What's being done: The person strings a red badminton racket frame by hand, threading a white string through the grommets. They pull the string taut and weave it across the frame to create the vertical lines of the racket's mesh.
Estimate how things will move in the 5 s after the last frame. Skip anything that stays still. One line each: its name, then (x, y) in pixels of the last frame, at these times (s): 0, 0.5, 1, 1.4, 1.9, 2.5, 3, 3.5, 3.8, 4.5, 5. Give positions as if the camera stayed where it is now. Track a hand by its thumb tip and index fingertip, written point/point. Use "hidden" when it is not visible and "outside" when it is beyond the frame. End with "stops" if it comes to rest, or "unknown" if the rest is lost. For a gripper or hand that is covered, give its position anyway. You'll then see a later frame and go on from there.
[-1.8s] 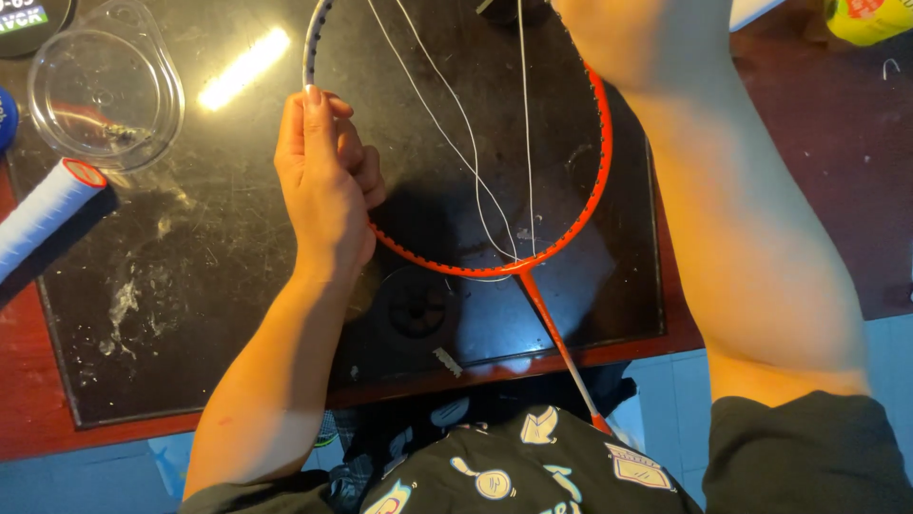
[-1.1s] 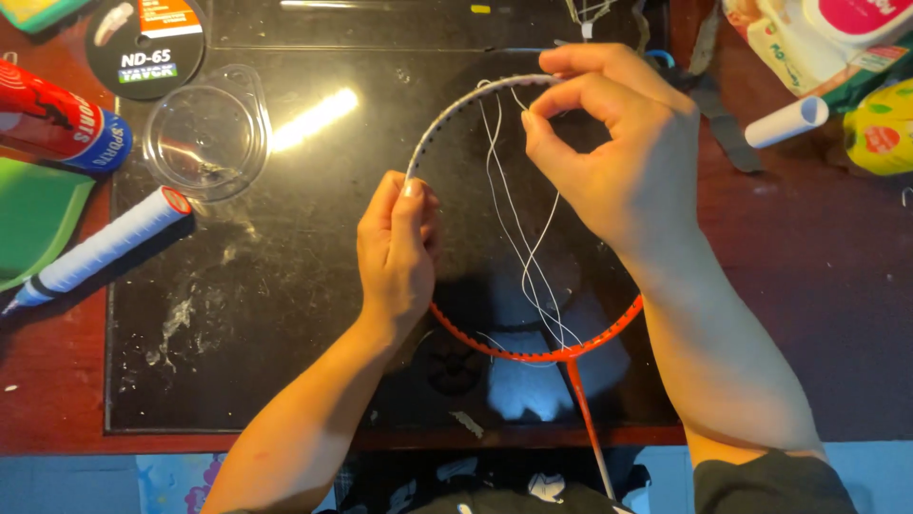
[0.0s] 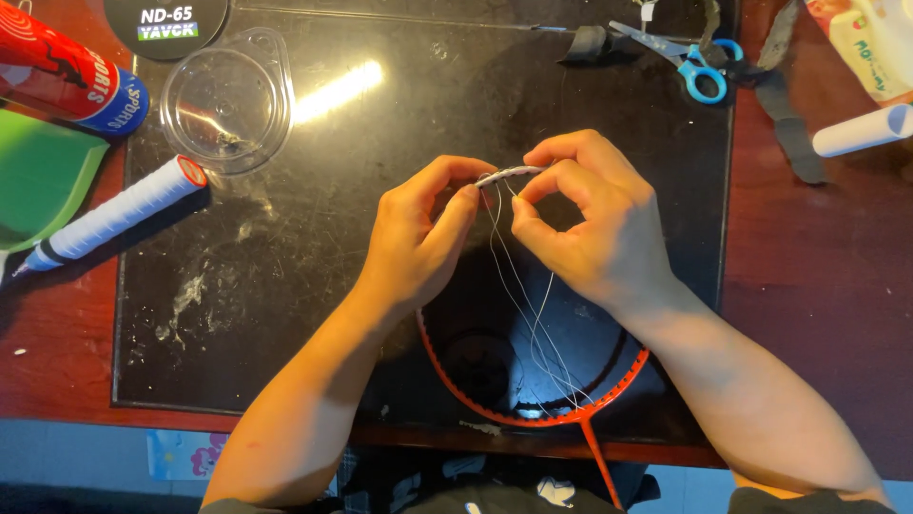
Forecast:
red and white badminton racket: (582, 414) (584, 424) (580, 444) (590, 449) (600, 444) stops
white racket string: (534, 311) (532, 317) (528, 334) (533, 333) (545, 329) (553, 323) (547, 317) stops
black string spool: (478, 366) (478, 366) (478, 366) (478, 366) (478, 366) (539, 403) stops
left hand: (471, 192)/(489, 178) (480, 187)/(485, 199) (483, 196)/(480, 201) (464, 170)/(466, 172) (486, 194)/(497, 199) (510, 211)/(504, 213) (503, 209)/(499, 206) stops
right hand: (517, 205)/(535, 197) (510, 204)/(525, 201) (499, 235)/(513, 226) (497, 216)/(501, 208) (508, 197)/(512, 189) (527, 97)/(549, 111) (614, 238)/(597, 237) (543, 182)/(535, 170) (517, 178)/(514, 168) (517, 181)/(513, 175) (524, 230)/(510, 209)

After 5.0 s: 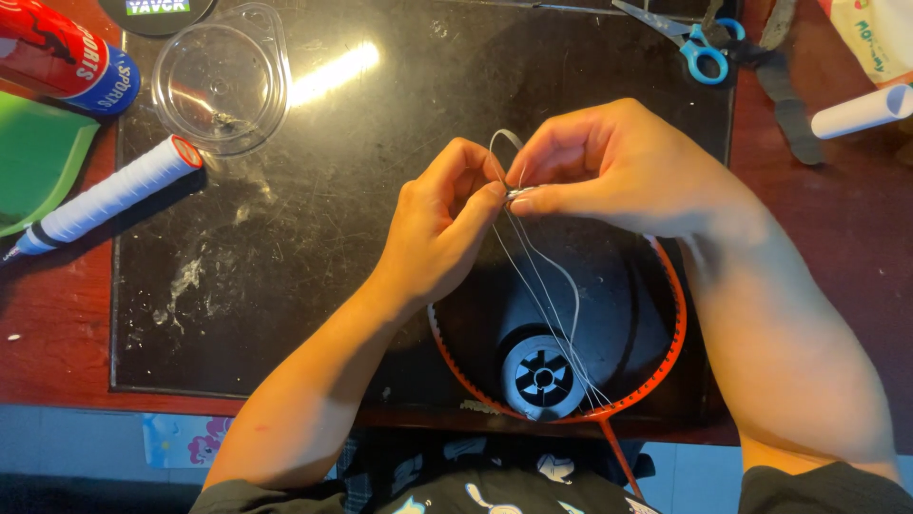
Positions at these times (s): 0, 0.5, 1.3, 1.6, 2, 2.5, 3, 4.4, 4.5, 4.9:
red and white badminton racket: (602, 414) (600, 415) (601, 420) (593, 415) (583, 394) (577, 392) (558, 406) (578, 376) (579, 372) (586, 342)
white racket string: (549, 297) (546, 290) (551, 310) (542, 296) (528, 280) (518, 277) (511, 285) (509, 266) (508, 262) (501, 242)
black string spool: (544, 376) (544, 376) (544, 376) (544, 376) (544, 376) (544, 376) (544, 376) (517, 395) (520, 408) (564, 427)
left hand: (499, 186)/(498, 185) (503, 182)/(510, 169) (517, 188)/(517, 191) (504, 181)/(505, 176) (462, 153)/(470, 147) (449, 142)/(458, 140) (450, 148)/(456, 147) (419, 139)/(428, 167) (416, 131)/(425, 162) (396, 130)/(407, 158)
right hand: (527, 207)/(512, 186) (583, 267)/(574, 250) (529, 214)/(525, 196) (565, 253)/(573, 250) (554, 249)/(543, 237) (536, 269)/(541, 267) (562, 287)/(552, 278) (573, 280)/(567, 271) (588, 281)/(582, 276) (632, 261)/(631, 259)

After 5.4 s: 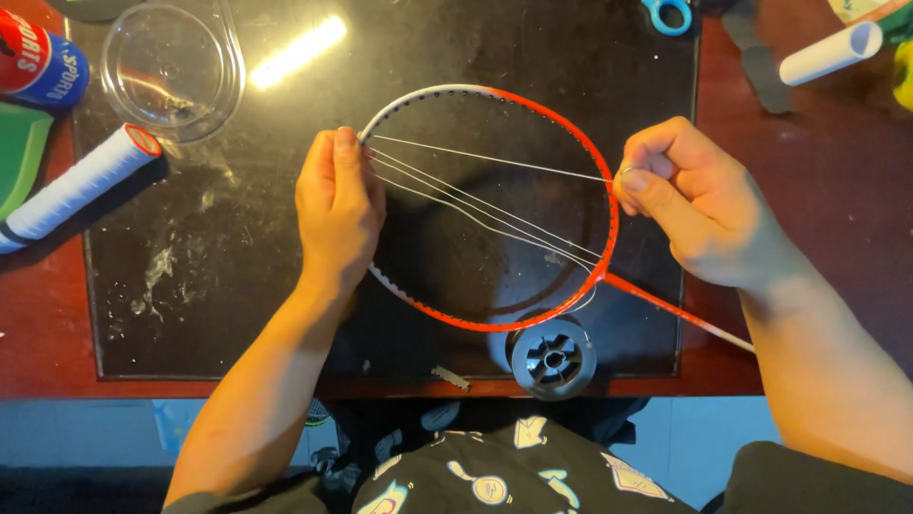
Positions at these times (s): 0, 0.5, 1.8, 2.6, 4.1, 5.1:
red and white badminton racket: (602, 273) (583, 267) (588, 271) (572, 272) (566, 274) (569, 281)
white racket string: (485, 207) (466, 206) (393, 209) (375, 230) (379, 230) (455, 234)
black string spool: (553, 358) (595, 341) (645, 256) stops
left hand: (348, 137)/(369, 162) (309, 155)/(336, 177) (632, 232)/(654, 163) (547, 265)/(538, 258) (541, 269)/(534, 260) (337, 131)/(347, 141)
right hand: (635, 181)/(634, 176) (735, 171)/(737, 176) (633, 214)/(626, 185) (578, 218)/(559, 200) (563, 221)/(547, 204) (701, 235)/(668, 229)

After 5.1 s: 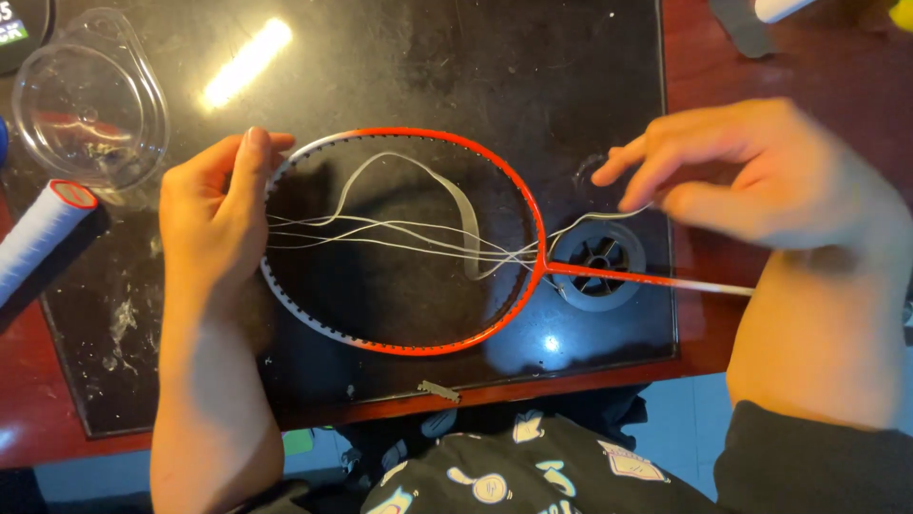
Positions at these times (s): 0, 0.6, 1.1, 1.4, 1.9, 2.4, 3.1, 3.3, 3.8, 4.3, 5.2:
red and white badminton racket: (544, 266) (544, 266) (553, 213) (564, 225) (560, 236) (564, 234) (556, 239) stops
white racket string: (414, 231) (419, 232) (425, 212) (427, 226) (426, 231) (432, 236) (352, 253) (353, 246) (353, 254) (355, 255) (471, 236)
left hand: (265, 138)/(283, 145) (284, 138)/(298, 170) (261, 139)/(289, 173) (247, 147)/(269, 197) (236, 158)/(257, 200) (282, 149)/(305, 186) (570, 214)/(556, 193) (576, 209)/(565, 198) (532, 231)/(521, 213) (531, 230)/(528, 204) (438, 207)/(429, 203)
right hand: (673, 209)/(637, 206) (573, 240)/(566, 232) (671, 182)/(670, 174) (707, 182)/(692, 176) (821, 176)/(805, 187) (715, 171)/(684, 75) (568, 205)/(542, 101) (564, 212)/(543, 110) (593, 198)/(591, 191) (592, 206)/(583, 194) (568, 232)/(551, 201)

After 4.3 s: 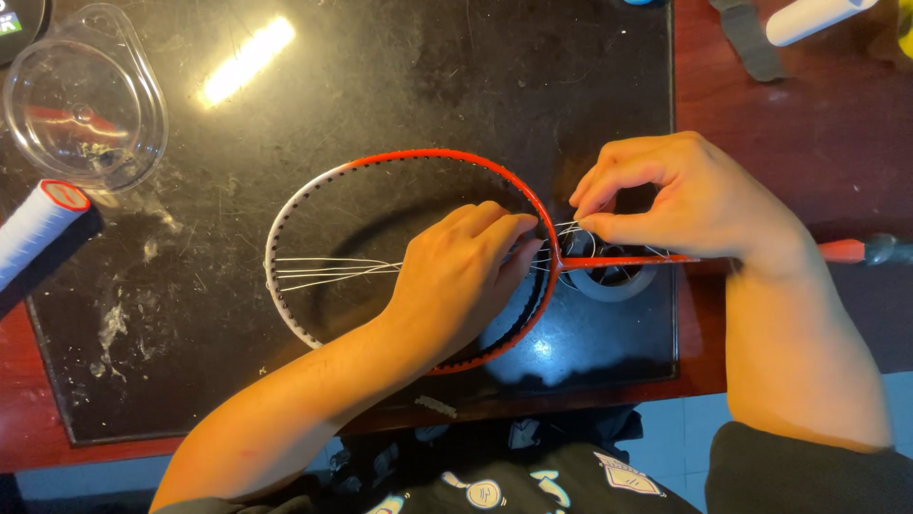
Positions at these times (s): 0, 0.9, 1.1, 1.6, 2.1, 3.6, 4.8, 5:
red and white badminton racket: (558, 263) (556, 264) (557, 260) (562, 262) (562, 259) (586, 281) (590, 285) (566, 292)
white racket string: (354, 268) (473, 254) (426, 250) (418, 248) (432, 247) (431, 264) (438, 274) (425, 288)
left hand: (533, 252)/(531, 226) (441, 226)/(431, 222) (312, 196)/(303, 186) (166, 175)/(180, 188) (352, 237)/(345, 221) (271, 218)/(241, 236) (165, 304)/(182, 277) (301, 380)/(348, 339)
right hand: (595, 228)/(586, 216) (571, 254)/(554, 222) (576, 252)/(563, 222) (581, 248)/(561, 211) (549, 218)/(548, 206) (581, 245)/(581, 233) (580, 244)/(585, 199) (494, 326)/(483, 265)

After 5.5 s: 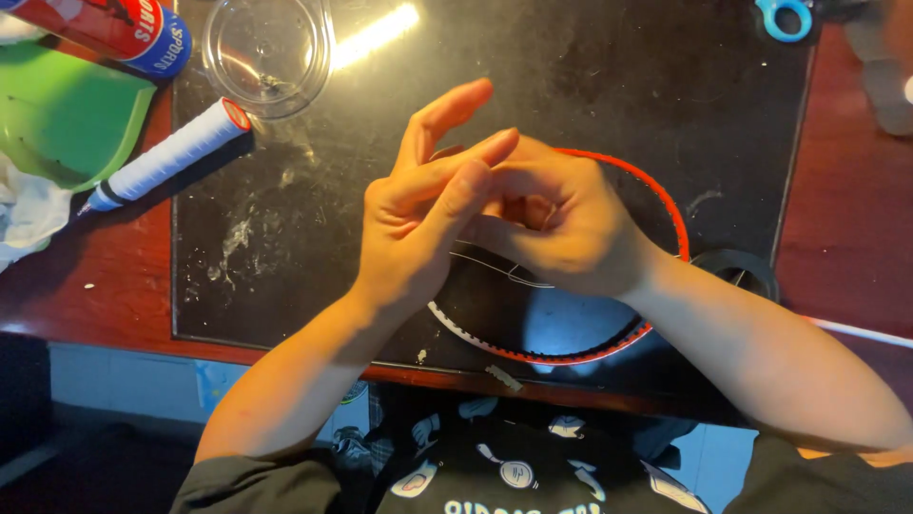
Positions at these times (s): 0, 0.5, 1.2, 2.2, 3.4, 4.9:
red and white badminton racket: (682, 280) (682, 280) (676, 289) (677, 291) (674, 291) (685, 298)
white racket string: (492, 261) (478, 243) (456, 235) (446, 235) (447, 238) (539, 257)
left hand: (480, 183)/(504, 156) (426, 163)/(432, 154) (417, 219)/(435, 198) (414, 217)/(439, 199) (407, 193)/(421, 160) (396, 140)/(386, 140)
right hand: (473, 231)/(459, 201) (484, 214)/(468, 202) (469, 225)/(474, 223) (453, 229)/(462, 226) (459, 234)/(464, 215) (594, 189)/(598, 182)

